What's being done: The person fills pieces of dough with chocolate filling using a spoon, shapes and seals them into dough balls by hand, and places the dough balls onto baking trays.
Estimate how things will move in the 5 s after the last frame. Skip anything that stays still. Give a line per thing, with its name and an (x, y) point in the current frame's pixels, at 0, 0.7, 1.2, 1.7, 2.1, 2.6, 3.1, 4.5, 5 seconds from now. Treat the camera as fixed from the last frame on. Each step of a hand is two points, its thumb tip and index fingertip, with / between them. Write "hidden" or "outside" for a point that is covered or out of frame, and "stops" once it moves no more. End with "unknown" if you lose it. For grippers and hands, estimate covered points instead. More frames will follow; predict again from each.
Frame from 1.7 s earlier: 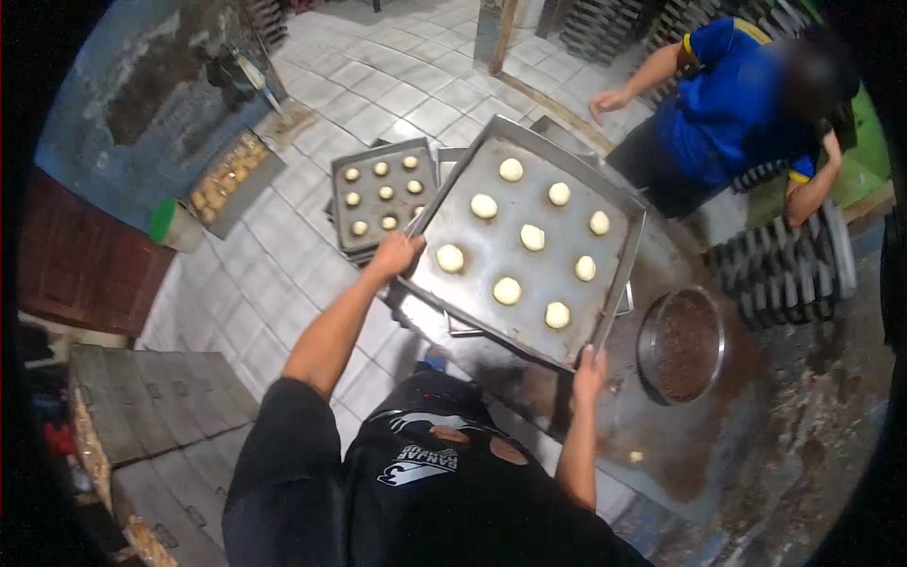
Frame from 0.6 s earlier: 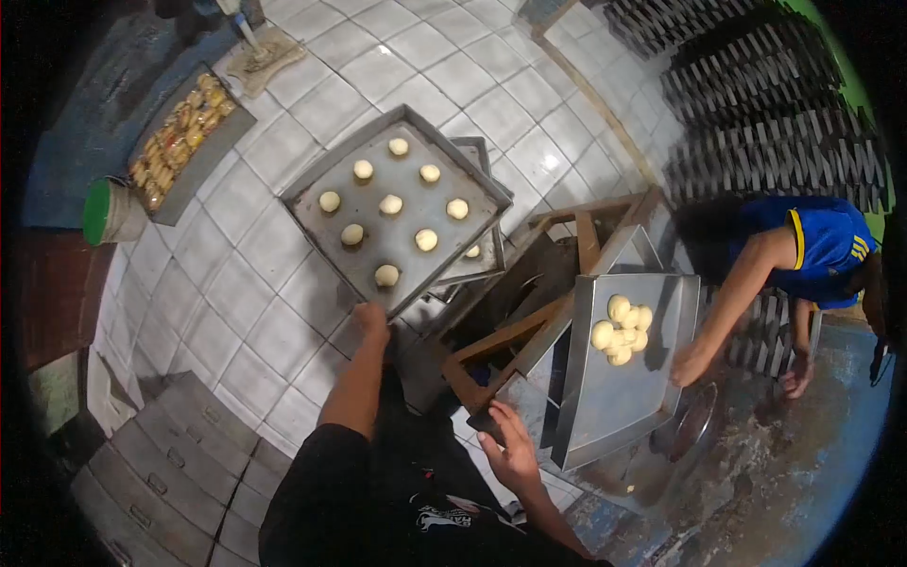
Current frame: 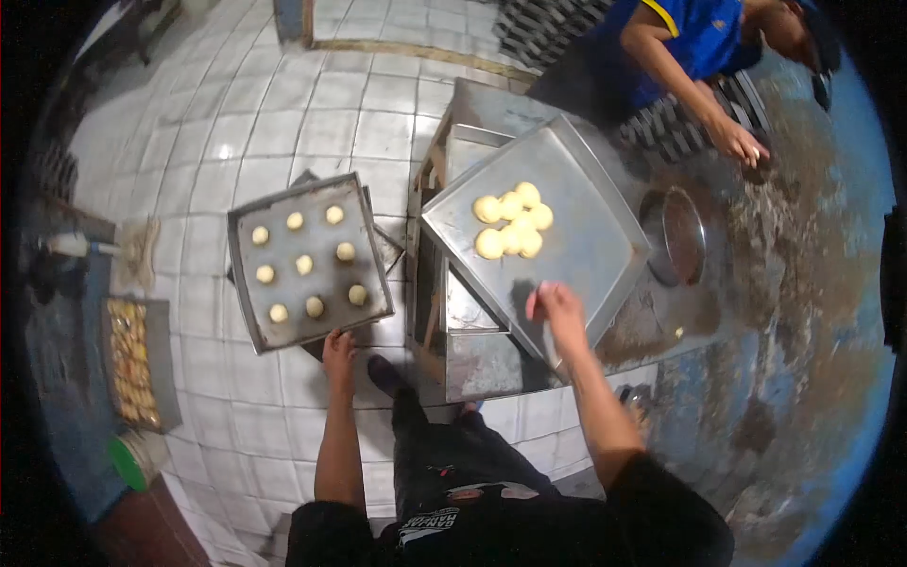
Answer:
metal baking tray with nine dough balls: (308, 264) (349, 300) stops
metal spoon: hidden (656, 313) (656, 313) (653, 303) (676, 291) (665, 270) (666, 304) (655, 305) (655, 305)
pale yellow dough ball: hidden (621, 409) (674, 406) (671, 341) (668, 301) (663, 275) (649, 288) (681, 379) (638, 362)
left hand: (347, 335)/(342, 328) (634, 404)/(631, 401) (672, 405)/(663, 397) (691, 351)/(693, 327) (689, 308)/(688, 283) (684, 280)/(681, 265) (664, 300)/(665, 284) (704, 379)/(694, 363) (652, 365)/(635, 345)
right hand: (544, 286)/(534, 301) (650, 430)/(657, 416) (695, 413)/(695, 403) (669, 321)/(669, 316) (698, 303)/(695, 303) (693, 280)/(686, 280) (695, 328)/(695, 318) (706, 379)/(702, 368) (659, 373)/(647, 374)

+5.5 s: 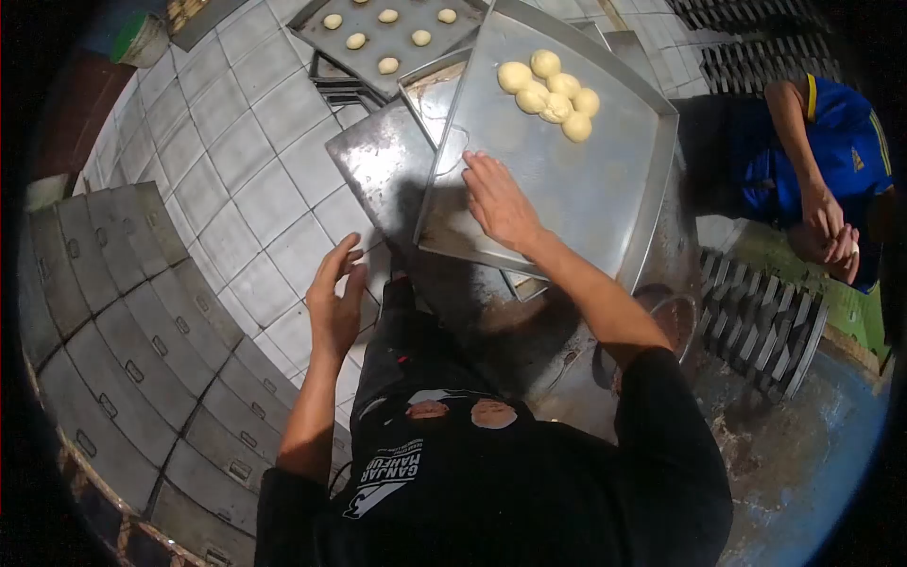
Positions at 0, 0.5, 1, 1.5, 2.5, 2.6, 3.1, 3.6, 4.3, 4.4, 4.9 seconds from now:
metal spoon: (569, 369) (569, 369) (569, 369) (569, 369) (621, 349) (629, 357) (578, 382) stops
pale yellow dough ball: (499, 255) (493, 194) stops
pale yellow dough ball: (577, 126) (574, 126) (567, 418) (514, 436) (608, 343) (610, 338) (573, 371) (562, 443) (545, 413) (534, 389) (547, 302)
left hand: (362, 270)/(355, 237) (424, 273)/(428, 248) (581, 416)/(570, 420) (510, 445)/(513, 432) (621, 365)/(635, 348) (625, 363)/(635, 344) (577, 406)/(592, 387) (578, 480)/(580, 469) (566, 450)/(575, 419) (571, 429)/(578, 392) (479, 275)/(471, 219)
right hand: (472, 205)/(467, 172) (583, 128)/(588, 131) (570, 437)/(577, 427) (527, 462)/(529, 455) (632, 378)/(626, 377) (633, 391)/(629, 385) (579, 418)/(592, 409) (574, 482)/(589, 471) (554, 469)/(571, 451) (574, 426)/(553, 412) (537, 219)/(547, 187)

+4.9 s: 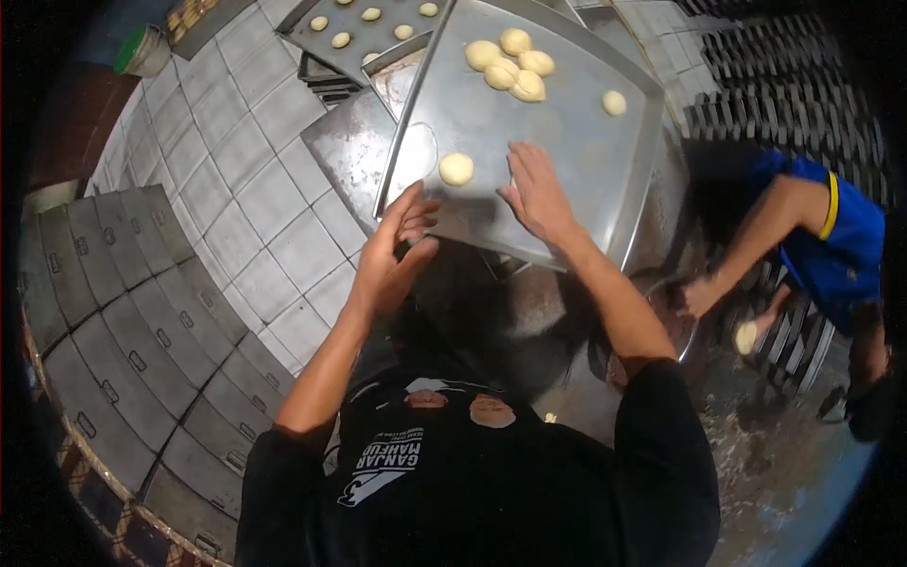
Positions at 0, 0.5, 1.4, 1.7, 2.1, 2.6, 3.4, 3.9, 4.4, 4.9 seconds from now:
metal spoon: (573, 377) (573, 377) (573, 377) (573, 377) (575, 367) (621, 334) (566, 375) stops
pale yellow dough ball: (519, 276) (527, 184) stops
pale yellow dough ball: (536, 64) (535, 63) (550, 443) (493, 427) (566, 393) (615, 331) (553, 431) (544, 475) (510, 485) (511, 424)
left hand: (428, 241)/(418, 185) (458, 203)/(463, 168) (568, 434)/(562, 424) (496, 423)/(504, 413) (570, 418)/(588, 381) (620, 350)/(630, 327) (550, 435)/(564, 416) (557, 495)/(571, 476) (524, 501)/(538, 476) (527, 425)/(540, 394)
right hand: (504, 191)/(511, 156) (544, 53)/(545, 56) (561, 462)/(562, 450) (519, 443)/(524, 433) (581, 389)/(580, 380) (634, 366)/(627, 357) (556, 459)/(568, 448) (556, 479)/(563, 471) (526, 490)/(533, 474) (534, 431)/(514, 415)

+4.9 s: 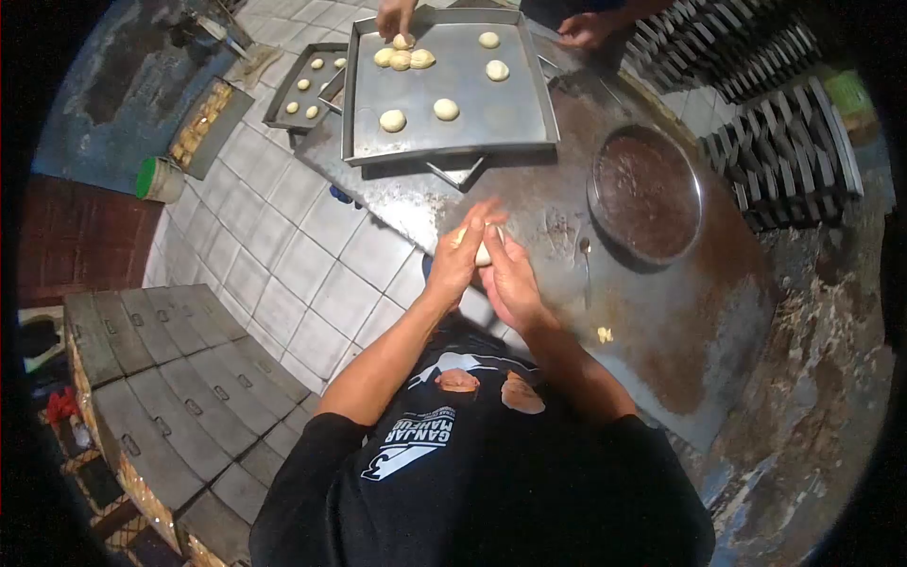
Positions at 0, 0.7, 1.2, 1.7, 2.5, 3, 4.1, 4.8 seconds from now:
metal spoon: (587, 269) (587, 269) (587, 269) (587, 269) (587, 269) (607, 234) (595, 263) (592, 275)
pale yellow dough ball: (483, 248) (486, 115) (497, 112) stops
pale yellow dough ball: (421, 60) (421, 60) (420, 59) (516, 194) (527, 336) (549, 219) (575, 254) (593, 334)
left hand: (477, 214)/(496, 207) (349, 151)/(353, 139) (359, 120)/(365, 110) (502, 172)/(510, 173) (535, 343)/(541, 334) (565, 237)/(569, 206) (581, 277)/(591, 246) (619, 352)/(624, 319)
right hand: (494, 226)/(472, 226) (473, 114)/(472, 95) (412, 50)/(417, 49) (513, 196)/(517, 182) (548, 344)/(552, 333) (618, 257)/(617, 253) (602, 278)/(613, 260) (613, 340)/(614, 326)

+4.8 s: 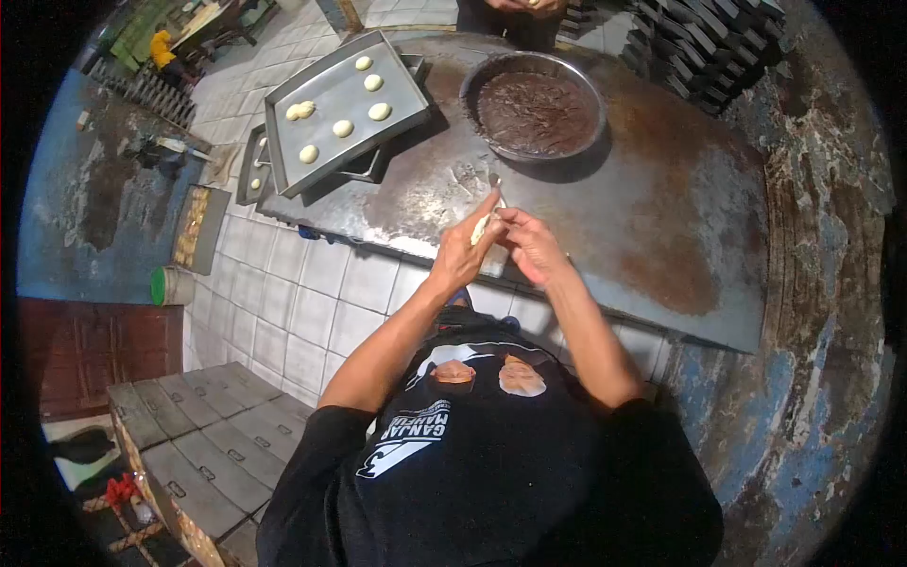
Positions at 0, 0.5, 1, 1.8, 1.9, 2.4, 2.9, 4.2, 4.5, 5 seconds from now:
pale yellow dough ball: (480, 228) (385, 192) (334, 101) stops
pale yellow dough ball: (306, 109) (306, 109) (306, 109) (306, 109) (306, 109) (306, 109) (306, 109) (377, 214) (442, 230) (431, 209)
left hand: (499, 226)/(495, 197) (346, 177)/(382, 163) (280, 153)/(283, 152) (277, 111)/(278, 109) (250, 122)/(251, 120) (274, 305)/(272, 312) (245, 258)/(241, 259) (328, 173)/(343, 186) (402, 195)/(424, 201) (441, 207)/(442, 180)
right hand: (499, 223)/(495, 210) (365, 206)/(377, 175) (315, 106)/(325, 102) (300, 111)/(305, 108) (279, 121)/(283, 122) (264, 117)/(270, 117) (275, 144)/(273, 139) (341, 195)/(349, 189) (428, 211)/(429, 199) (499, 208)/(506, 204)

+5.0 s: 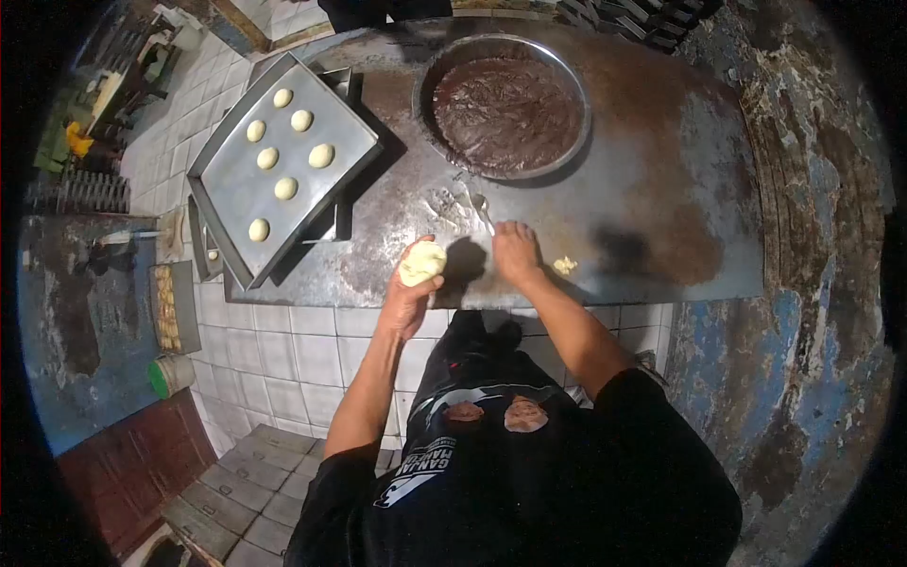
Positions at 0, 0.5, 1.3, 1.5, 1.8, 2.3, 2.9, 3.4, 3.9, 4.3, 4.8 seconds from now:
metal spoon: (485, 214) (457, 148) (485, 215) stops
pale yellow dough ball: (421, 264) (389, 173) (447, 227) (447, 260) (466, 307) (409, 351) (278, 300) (223, 208) stops
left hand: (444, 284)/(430, 241) (403, 173)/(384, 140) (458, 255)/(445, 211) (477, 277)/(450, 246) (489, 309)/(495, 296) (435, 361)/(434, 342) (239, 302)/(265, 268) (203, 321)/(203, 314) (223, 338)/(217, 331) (283, 396)/(284, 391) (226, 283)/(232, 281)
right hand: (494, 237)/(500, 229) (456, 127)/(454, 130) (472, 221)/(472, 196) (478, 304)/(448, 282) (501, 318)/(500, 291) (437, 379)/(417, 352) (273, 313)/(275, 289) (221, 215)/(221, 199) (221, 216)/(216, 197) (280, 329)/(297, 329) (451, 356)/(455, 362)

